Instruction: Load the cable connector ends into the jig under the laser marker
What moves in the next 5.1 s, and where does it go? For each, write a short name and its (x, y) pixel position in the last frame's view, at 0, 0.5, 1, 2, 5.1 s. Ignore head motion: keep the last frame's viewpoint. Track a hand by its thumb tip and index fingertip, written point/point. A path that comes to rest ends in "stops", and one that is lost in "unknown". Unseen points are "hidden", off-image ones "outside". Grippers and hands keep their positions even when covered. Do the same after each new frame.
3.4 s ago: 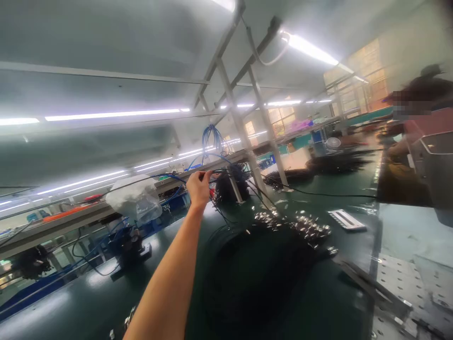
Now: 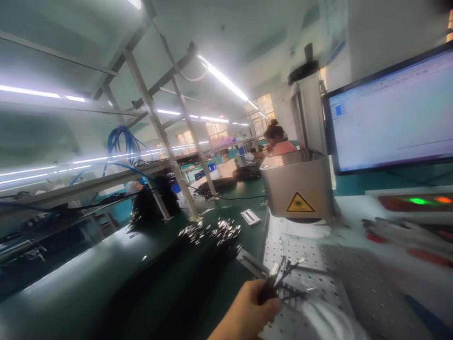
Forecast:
bunch of black cables with metal connectors: (273, 283) (287, 301) (297, 313) (298, 306) (284, 296)
left hand: (279, 307)/(275, 307) (288, 316)/(279, 325) (296, 331)/(283, 333) (305, 326)/(298, 333) (287, 307)/(281, 317)

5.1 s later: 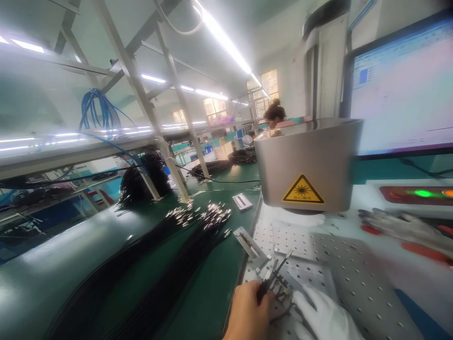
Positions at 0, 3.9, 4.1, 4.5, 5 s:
bunch of black cables with metal connectors: (266, 285) (270, 296) (269, 296) (266, 284) (271, 284)
left hand: (268, 296)/(261, 306) (253, 313)/(257, 316) (253, 311)/(257, 315) (264, 292)/(260, 304) (275, 297)/(271, 303)

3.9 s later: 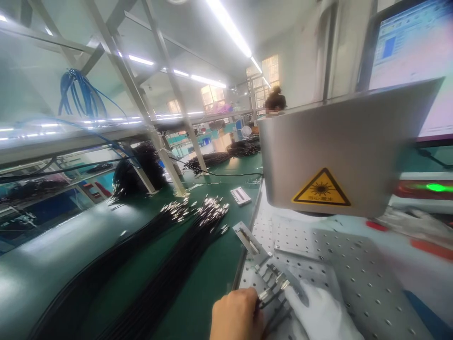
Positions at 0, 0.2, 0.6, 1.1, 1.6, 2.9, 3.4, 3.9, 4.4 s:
bunch of black cables with metal connectors: (269, 297) (268, 297) (265, 286) (270, 284) (261, 294) (265, 287) (268, 288) (270, 288) (263, 290)
left hand: (250, 316)/(255, 320) (250, 315)/(255, 318) (263, 294)/(259, 307) (274, 298)/(269, 305) (245, 303)/(246, 301) (263, 289)/(261, 300) (260, 286)/(262, 298) (264, 285)/(266, 293) (262, 280)/(251, 284)

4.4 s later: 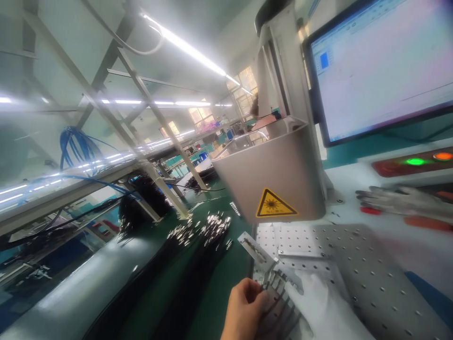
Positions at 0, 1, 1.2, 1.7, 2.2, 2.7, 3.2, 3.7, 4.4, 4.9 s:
left hand: (271, 292)/(262, 298) (269, 292)/(268, 295) (270, 292)/(270, 301) (269, 292)/(273, 304) (260, 292)/(265, 289) (261, 279)/(269, 286) (260, 285)/(271, 290) (264, 286)/(274, 291) (263, 285)/(270, 289) (243, 244)/(243, 236)
right hand: (291, 280)/(295, 286) (293, 295)/(288, 287) (296, 302)/(285, 286) (292, 303)/(286, 287) (298, 306)/(283, 278) (293, 278)/(294, 283) (291, 273)/(293, 282) (292, 291)/(283, 277) (291, 293)/(283, 277) (296, 291)/(283, 284)

